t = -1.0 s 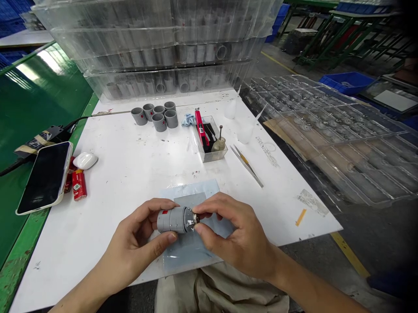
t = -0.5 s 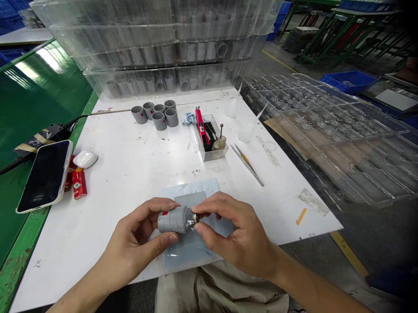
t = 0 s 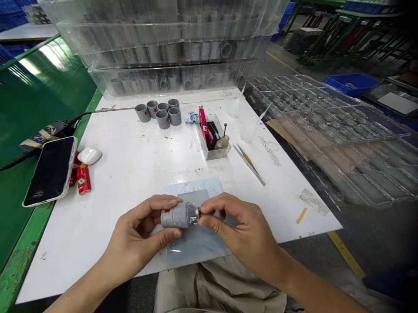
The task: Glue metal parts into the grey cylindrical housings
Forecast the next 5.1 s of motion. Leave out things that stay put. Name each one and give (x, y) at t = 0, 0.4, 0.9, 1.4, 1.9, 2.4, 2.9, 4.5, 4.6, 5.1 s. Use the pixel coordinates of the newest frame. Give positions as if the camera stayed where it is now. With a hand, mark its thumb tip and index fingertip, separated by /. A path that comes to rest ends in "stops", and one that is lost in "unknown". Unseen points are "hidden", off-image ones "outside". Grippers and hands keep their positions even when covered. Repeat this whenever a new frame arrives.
grey cylindrical housing: (175, 216) (176, 218) (176, 222) (185, 218) (190, 218) (189, 214) (187, 211) (196, 227) stops
round metal insert: (194, 215) (196, 215) (188, 216) (185, 217) (190, 217) (188, 214) (187, 212) hidden hidden hidden
thin metal rod with knob: (225, 131) (225, 131) (225, 131) (225, 131) (223, 133) (211, 181) (195, 191) hidden (210, 217) (204, 212)
left hand: (179, 229)/(177, 206) (173, 228)/(179, 209) (172, 230)/(191, 213) (189, 227)/(202, 198) (193, 227)/(185, 192) (191, 224)/(181, 188) (190, 222)/(179, 186) (187, 234)/(195, 205) (187, 234)/(195, 204) (188, 234)/(194, 200)
right hand: (203, 215)/(200, 213) (207, 224)/(196, 212) (195, 229)/(181, 216) (243, 144)/(237, 143) (229, 128)/(228, 131) (241, 163)/(238, 159) (199, 194)/(191, 192) unknown

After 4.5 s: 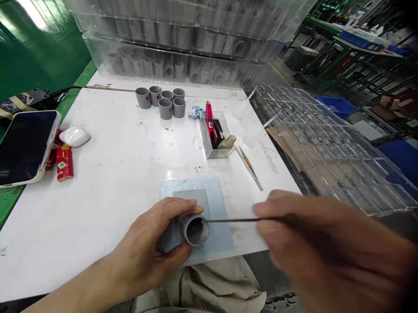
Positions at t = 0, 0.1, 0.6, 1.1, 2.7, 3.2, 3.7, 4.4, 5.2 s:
grey cylindrical housing: (194, 229) (194, 229) (195, 228) (196, 228) (162, 223) outside outside hidden hidden
round metal insert: hidden hidden hidden hidden (176, 221) outside hidden hidden hidden
thin metal rod with knob: hidden (222, 223) (212, 216) (290, 157) (235, 130) stops
grey cylindrical housing: (166, 109) (166, 109) (166, 109) (166, 109) (166, 109) (166, 109) (166, 109) (155, 120) (164, 202)
white glue squeeze bottle: (252, 134) (252, 134) (252, 134) (252, 134) (252, 134) (252, 134) (252, 134) (252, 134) (350, 170)
left hand: (183, 235)/(197, 206) (182, 235)/(198, 205) (184, 235)/(197, 201) (182, 234)/(196, 203) (154, 224)/(180, 196) outside outside (163, 124)/(155, 130) (173, 211)/(167, 190)

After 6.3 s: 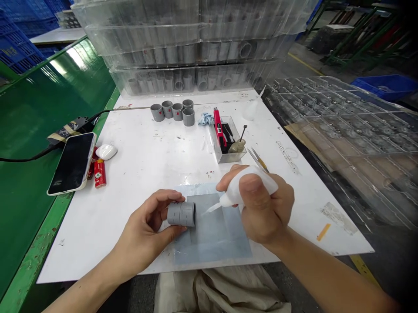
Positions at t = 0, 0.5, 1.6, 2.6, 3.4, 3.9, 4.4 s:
white glue squeeze bottle: (250, 185) (254, 183) (233, 186) (233, 184) (236, 183) (238, 183) (253, 177)
left hand: (185, 221)/(180, 196) (180, 213)/(181, 194) (185, 225)/(178, 214) (185, 226)/(180, 212) (185, 225)/(180, 204) (188, 222)/(182, 202) (181, 214)/(181, 198)
right hand: (241, 171)/(226, 201) (251, 169)/(228, 194) (216, 179)/(224, 212) (218, 170)/(217, 205) (221, 168)/(219, 202) (222, 170)/(221, 204) (253, 158)/(226, 186)

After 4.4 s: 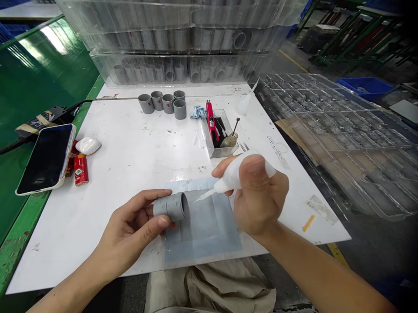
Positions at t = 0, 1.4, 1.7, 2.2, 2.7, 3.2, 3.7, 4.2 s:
grey cylindrical housing: (170, 208) (170, 209) (170, 205) (180, 227) stops
white glue squeeze bottle: (246, 171) (229, 177) (252, 177) (298, 262) (279, 247) (270, 241) (269, 242) (276, 230)
left hand: (170, 212)/(171, 195) (175, 218)/(170, 198) (177, 216)/(172, 192) (177, 243)/(179, 212) (182, 239)/(181, 213) (181, 239)/(183, 214) (179, 239)/(182, 213) (176, 238)/(182, 215)
right hand: (247, 150)/(218, 181) (213, 162)/(210, 197) (257, 166)/(223, 186) (324, 262)/(267, 235) (281, 239)/(248, 228) (267, 231)/(243, 223) (268, 234)/(242, 227) (284, 216)/(248, 223)

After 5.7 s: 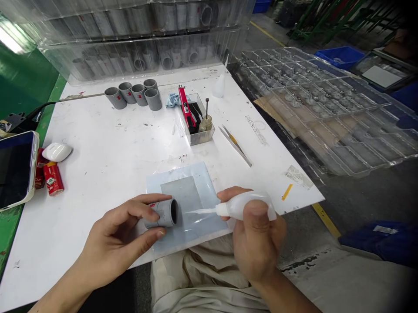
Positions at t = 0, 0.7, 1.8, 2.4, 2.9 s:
white glue squeeze bottle: (248, 206) (235, 200) (243, 199) (235, 196) (231, 197)
left hand: (162, 225)/(156, 220) (162, 229)/(167, 205) (161, 230)/(163, 214) (165, 231)/(167, 209) (165, 230)/(166, 208)
right hand: (254, 192)/(223, 200) (236, 187)/(213, 195) (257, 182)/(221, 198) (241, 180)/(213, 193) (230, 182)/(209, 198)

